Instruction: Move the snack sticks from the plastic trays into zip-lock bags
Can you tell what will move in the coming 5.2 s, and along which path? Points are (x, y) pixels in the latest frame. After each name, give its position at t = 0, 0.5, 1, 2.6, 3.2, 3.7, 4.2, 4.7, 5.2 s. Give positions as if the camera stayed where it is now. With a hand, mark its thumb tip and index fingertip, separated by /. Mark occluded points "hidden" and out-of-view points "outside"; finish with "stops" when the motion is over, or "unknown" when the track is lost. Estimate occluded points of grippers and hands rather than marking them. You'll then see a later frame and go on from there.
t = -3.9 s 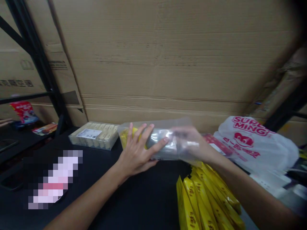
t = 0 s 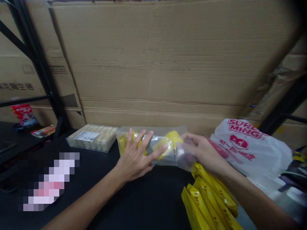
clear zip-lock bag: (154, 146) (160, 153) (153, 145) (146, 140) (160, 153) (146, 138) (149, 142) (158, 151) (159, 154)
yellow snack packet: hidden hidden hidden (216, 137) (153, 154) hidden hidden hidden hidden
yellow snack packet: hidden hidden hidden hidden hidden (200, 174) (202, 154) (183, 151) (164, 163)
left hand: (153, 164)/(165, 147) (158, 169)/(170, 155) (155, 164)/(164, 146) (152, 159)/(156, 135) (160, 173)/(172, 154) (150, 157)/(154, 135) (153, 162)/(159, 141) (158, 171)/(171, 153) (159, 173)/(173, 157)

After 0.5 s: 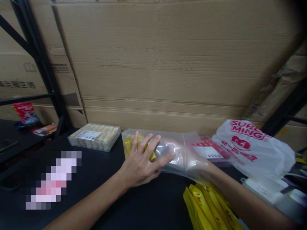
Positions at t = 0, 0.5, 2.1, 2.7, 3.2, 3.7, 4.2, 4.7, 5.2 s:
clear zip-lock bag: (162, 153) (155, 145) (148, 139) (162, 153) (147, 138) (151, 141) (160, 151) (161, 154) (154, 146)
yellow snack packet: hidden hidden (219, 137) (155, 153) hidden hidden hidden hidden hidden
yellow snack packet: hidden hidden hidden hidden (202, 175) (205, 154) (185, 152) (167, 163) (160, 154)
left hand: (160, 169)/(173, 155) (156, 164)/(166, 145) (153, 159)/(158, 134) (162, 173)/(174, 154) (152, 157)/(156, 134) (155, 162)/(162, 141) (160, 171)/(173, 153) (160, 173)/(175, 157) (159, 166)/(167, 146)

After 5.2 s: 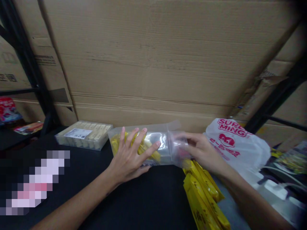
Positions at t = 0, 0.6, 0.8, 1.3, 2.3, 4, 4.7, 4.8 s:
clear zip-lock bag: (146, 144) (142, 140) (143, 141) (148, 148) (149, 150) (144, 144) stops
yellow snack packet: hidden (191, 197) (213, 161) (172, 147) (148, 150) hidden hidden hidden
yellow snack packet: hidden hidden hidden hidden hidden (198, 142) (148, 144) (148, 143)
left hand: (150, 164)/(158, 144) (148, 160)/(155, 139) (149, 161)/(155, 140) (149, 167)/(161, 147) (151, 169)/(165, 154) (149, 164)/(159, 144) stops
right hand: (178, 142)/(171, 142) (203, 200)/(207, 209) (215, 160)/(222, 167) (177, 149)/(178, 153) (154, 153)/(150, 153) (200, 131)/(208, 136) (192, 177)/(193, 176) (210, 222)/(203, 205)

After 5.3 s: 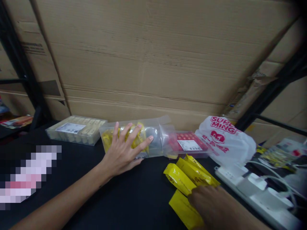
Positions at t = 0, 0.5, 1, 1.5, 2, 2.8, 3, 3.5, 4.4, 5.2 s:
clear zip-lock bag: (138, 138) (137, 140) (144, 146) (137, 138) (138, 138) (147, 149) (144, 146) (139, 141) (142, 145) (148, 150)
yellow snack packet: (185, 208) (223, 158) (157, 148) (155, 140) (156, 141) (154, 145) (151, 144) (145, 140) (147, 144) (151, 148)
yellow snack packet: (181, 181) (181, 181) (181, 181) (189, 192) (174, 179) (162, 148) (159, 146) (154, 139) (156, 145) (161, 151)
yellow snack packet: (192, 174) (192, 174) (192, 174) (192, 174) (192, 174) (192, 174) (192, 174) (192, 162) (165, 148) (169, 155)
yellow snack packet: (202, 171) (202, 171) (202, 171) (202, 171) (202, 171) (202, 171) (202, 171) (197, 167) (192, 163) (178, 150)
left hand: (143, 157)/(152, 139) (143, 159)/(152, 140) (147, 164)/(160, 152) (143, 155)/(151, 138) (143, 157)/(152, 140) (147, 165)/(162, 155) (146, 164)/(160, 151) (145, 160)/(155, 142) (145, 164)/(159, 147) (148, 167)/(162, 158)
right hand: (198, 229)/(194, 208) (213, 171)/(211, 145) (168, 157)/(160, 154) (177, 178)/(181, 173) (179, 185)/(171, 180) (176, 153)/(170, 148) (184, 148)/(176, 143) (186, 154)/(188, 154) (192, 162)/(191, 160) (180, 151)/(184, 143)

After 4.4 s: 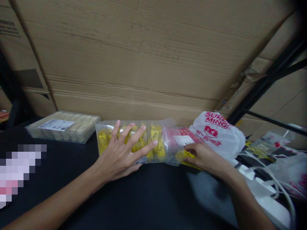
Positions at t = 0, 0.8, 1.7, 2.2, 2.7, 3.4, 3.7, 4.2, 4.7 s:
clear zip-lock bag: (137, 142) (143, 147) (134, 127) (161, 152) stops
yellow snack packet: (152, 142) (156, 148) hidden hidden hidden hidden hidden hidden hidden
yellow snack packet: (161, 144) (167, 151) hidden hidden hidden hidden hidden hidden hidden
yellow snack packet: (188, 158) (175, 147) hidden hidden hidden hidden hidden hidden hidden
left hand: (140, 162)/(155, 143) (143, 165)/(158, 155) (138, 145)/(128, 114) (140, 146)/(128, 119) (147, 118)/(145, 125) (151, 122)/(152, 121) (152, 115)/(152, 119) (153, 117)/(151, 120) (149, 117)/(151, 121)
right hand: (186, 157)/(185, 155) (175, 147)/(180, 139) (178, 159)/(182, 141) (176, 153)/(191, 133) (194, 134)/(183, 136) (186, 132)/(179, 124) (187, 127)/(179, 125) (184, 127)/(177, 124) (183, 129)/(176, 127)

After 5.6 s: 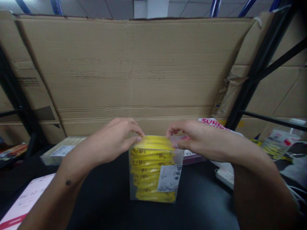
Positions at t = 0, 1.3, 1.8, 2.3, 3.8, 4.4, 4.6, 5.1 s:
left hand: (138, 137)/(144, 140) (139, 141)/(148, 139) (143, 137)/(145, 137) (142, 139)/(144, 138) (148, 142)/(150, 140) (149, 140)/(149, 142) (150, 140)/(150, 142) (149, 149)/(150, 145)
right hand: (174, 142)/(171, 143) (174, 140)/(174, 141) (174, 141)/(172, 140) (174, 142)/(169, 137) (169, 145)/(169, 142) (170, 144)/(170, 143) (170, 143)/(169, 143) (171, 156)/(172, 145)

